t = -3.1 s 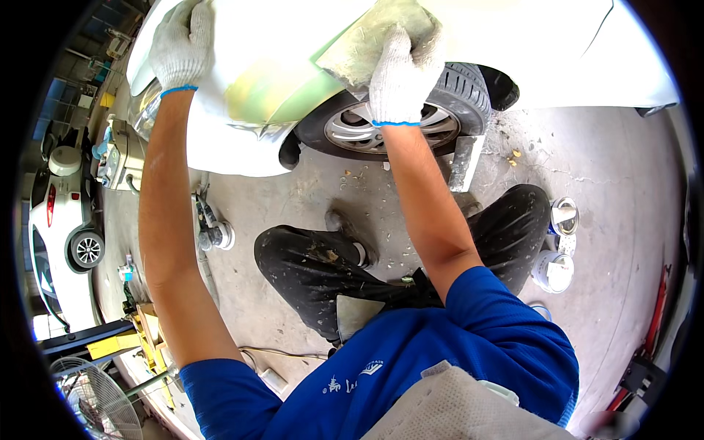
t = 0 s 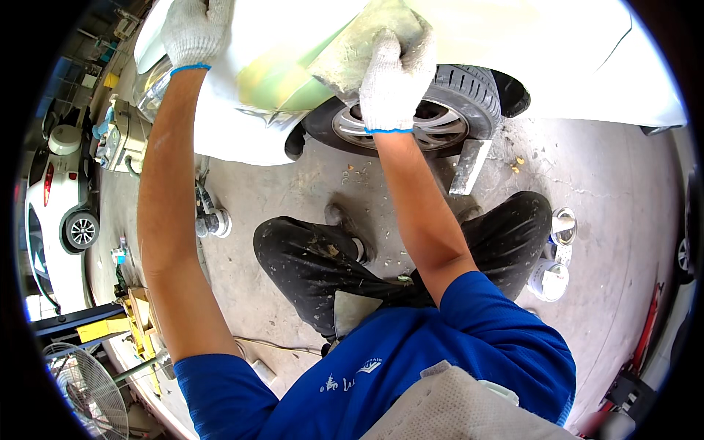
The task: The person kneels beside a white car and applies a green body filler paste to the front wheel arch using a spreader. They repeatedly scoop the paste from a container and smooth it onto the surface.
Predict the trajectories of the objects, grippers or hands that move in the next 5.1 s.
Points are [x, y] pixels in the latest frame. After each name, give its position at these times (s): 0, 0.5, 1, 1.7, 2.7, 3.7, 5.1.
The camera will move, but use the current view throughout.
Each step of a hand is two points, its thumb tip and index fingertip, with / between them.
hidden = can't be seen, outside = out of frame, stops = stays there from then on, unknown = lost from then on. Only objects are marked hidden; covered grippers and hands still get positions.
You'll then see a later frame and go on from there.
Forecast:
rectangular filler spreader: [354, 55] [354, 57] [356, 54] [361, 41] [361, 44] [442, 170] [440, 179]
right hand: [387, 34]/[401, 12] [385, 41]/[401, 17] [385, 37]/[405, 15] [401, 24]/[423, 4] [398, 33]/[419, 11] [445, 162]/[447, 141] [441, 171]/[441, 155]

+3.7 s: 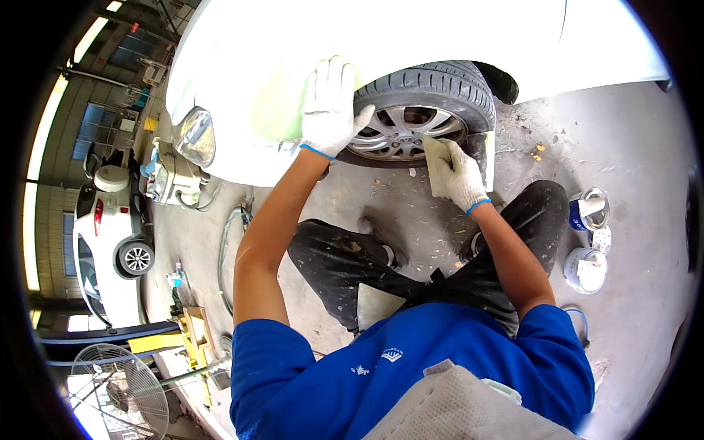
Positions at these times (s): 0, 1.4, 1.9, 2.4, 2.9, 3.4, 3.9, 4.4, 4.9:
rectangular filler spreader: [440, 166] [445, 176] [446, 177] [442, 124] [431, 176] [399, 8] [387, 1] [376, 5] [360, 21]
left hand: [368, 104]/[345, 62] [362, 85]/[343, 43] [361, 93]/[337, 52] unknown
right hand: [440, 158]/[440, 139] [443, 169]/[442, 153] [446, 171]/[446, 155] [447, 123]/[445, 106] [438, 168]/[426, 151] [408, 1]/outside outside [394, 1]/outside [382, 17]/[364, 11]

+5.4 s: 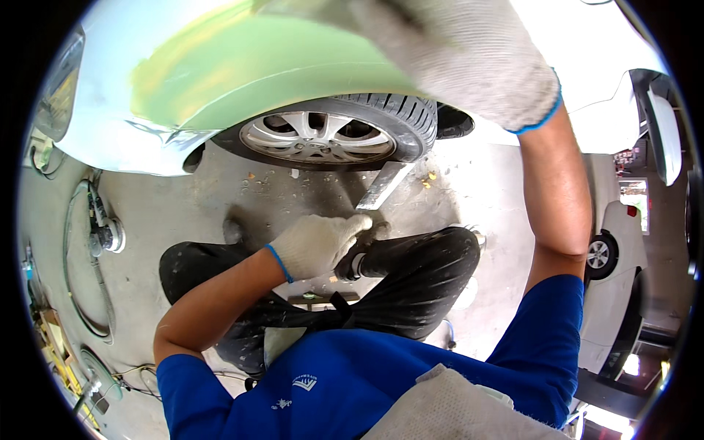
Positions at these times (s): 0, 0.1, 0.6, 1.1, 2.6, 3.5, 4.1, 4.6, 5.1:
rectangular filler spreader: [313, 11] [306, 24] [389, 220] [371, 222] [409, 166] [344, 240] [353, 254] [356, 265] [359, 293]
wide triangular scraper: [280, 342] [280, 342] [280, 342] [280, 342] [280, 342] [280, 342] [280, 342] [278, 347] [275, 275]
left hand: [355, 248]/[355, 233] [357, 245]/[356, 224] [371, 104]/[377, 37] [329, 107]/[335, 35] [286, 147]/[248, 100] [257, 168]/[246, 158] [292, 193]/[294, 153] [277, 372]/[258, 376] [307, 324]/[297, 307]
right hand: [405, 36]/[384, 13] [379, 55]/[355, 27] [394, 212]/[389, 193] [372, 213]/[373, 202] [432, 164]/[433, 150] [350, 234]/[343, 223] [362, 246]/[358, 230] [364, 256]/[358, 245] [368, 288]/[355, 272]

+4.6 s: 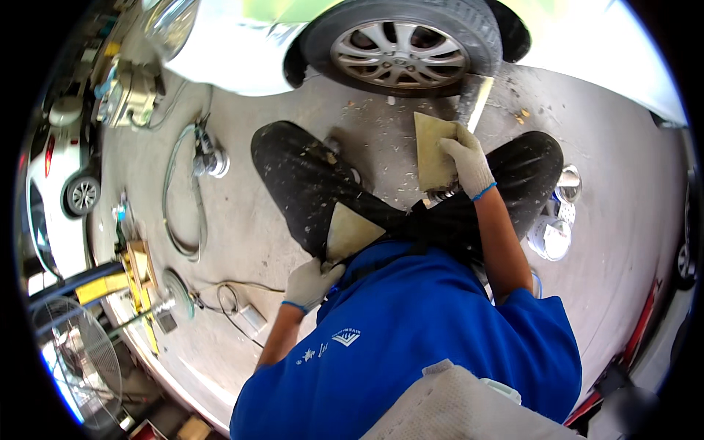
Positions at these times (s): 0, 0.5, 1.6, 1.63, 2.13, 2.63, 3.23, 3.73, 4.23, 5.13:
rectangular filler spreader: [435, 152] [429, 162] [375, 155] [376, 153] [328, 108] [272, 128] [278, 123] [284, 127] [292, 120] [294, 122]
wide triangular scraper: [349, 234] [352, 145] [371, 98] [370, 97] [320, 56] [274, 76] [281, 68] [281, 73] [297, 62] [295, 62]
white can of green filler: [549, 239] [549, 239] [549, 239] [549, 239] [549, 239] [547, 236] [546, 208] [547, 201] [514, 125] [514, 125]
round metal can lid: [556, 240] [556, 240] [556, 240] [556, 240] [556, 240] [555, 240] [551, 203] [553, 194] [498, 143] [498, 143]
small putty knife: [557, 235] [557, 235] hidden hidden [543, 230] hidden hidden hidden [528, 167] [532, 141]
left hand: [342, 265]/[324, 273] [375, 192]/[371, 183] [366, 138]/[367, 139] [365, 135]/[366, 137] [318, 92]/[316, 92] [262, 120]/[263, 120] [265, 112]/[270, 114] [270, 117]/[273, 119] [279, 108]/[284, 115] [279, 111]/[283, 116]
right hand: [441, 142]/[437, 133] [437, 154]/[425, 141] [572, 199]/[570, 189] [571, 206]/[569, 198] [550, 226]/[555, 236] [564, 249]/[553, 264] [522, 220]/[527, 229] [534, 213]/[535, 223] [515, 175]/[514, 181] [527, 137]/[529, 139]

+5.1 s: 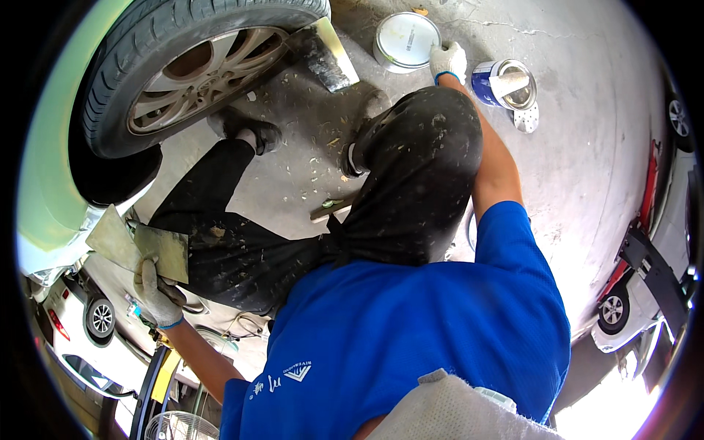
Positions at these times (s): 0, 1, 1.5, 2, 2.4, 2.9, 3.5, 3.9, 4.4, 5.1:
rectangular filler spreader: [163, 252] [166, 247] [343, 100] [418, 29] [403, 76] [520, 77] [483, 66] [462, 62] [401, 46] [400, 45]
wide triangular scraper: [114, 239] [119, 241] [212, 68] [100, 231] [161, 264] [155, 273] [159, 274] [157, 278] [159, 283] [156, 285]
small putty knife: [443, 46] [448, 85] stops
left hand: [146, 260]/[153, 255] [149, 256]/[157, 249] [283, 128]/[295, 106] [142, 237]/[160, 231] [170, 279]/[194, 290] [164, 279]/[189, 292] [169, 281]/[191, 292] [168, 284]/[192, 295] [168, 287]/[191, 297] [168, 290]/[189, 291]
right hand: [434, 46]/[439, 45] [409, 109]/[414, 102] [412, 50]/[388, 28] [469, 50]/[460, 28] [444, 82]/[438, 67] [545, 100]/[537, 85] [447, 158]/[443, 153] [475, 69]/[474, 64] [420, 45]/[411, 41] [413, 50]/[406, 52]

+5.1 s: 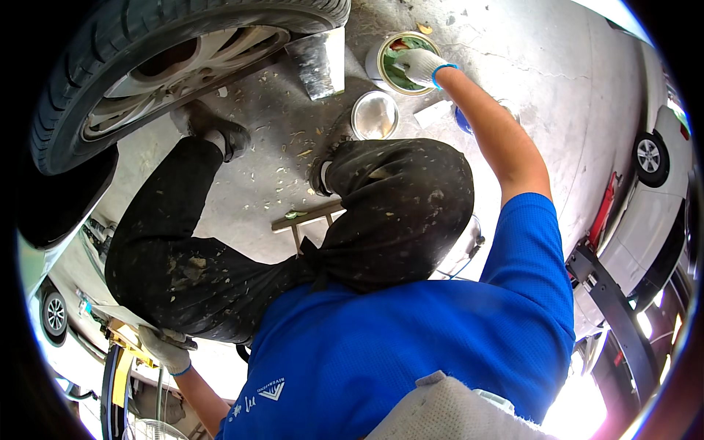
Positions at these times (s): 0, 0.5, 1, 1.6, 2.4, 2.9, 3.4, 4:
rectangular filler spreader: [394, 59] [396, 70] [413, 76] [421, 71] [426, 80] [407, 72] [404, 71] [414, 79]
wide triangular scraper: [123, 316] [128, 315] [127, 314] [134, 299] [129, 301] [127, 307] [127, 299] [127, 309]
left hand: [136, 321]/[157, 319] [134, 322]/[160, 328] [136, 319]/[162, 323] [146, 312]/[173, 310] [144, 314]/[173, 310] [145, 317]/[172, 312] [145, 313]/[173, 309] [143, 321]/[170, 315]
right hand: [407, 68]/[397, 67] [404, 75]/[396, 67] [420, 80]/[419, 68] [429, 80]/[429, 67] [434, 83]/[432, 71] [412, 75]/[412, 67] [407, 76]/[413, 67] [422, 84]/[422, 76]

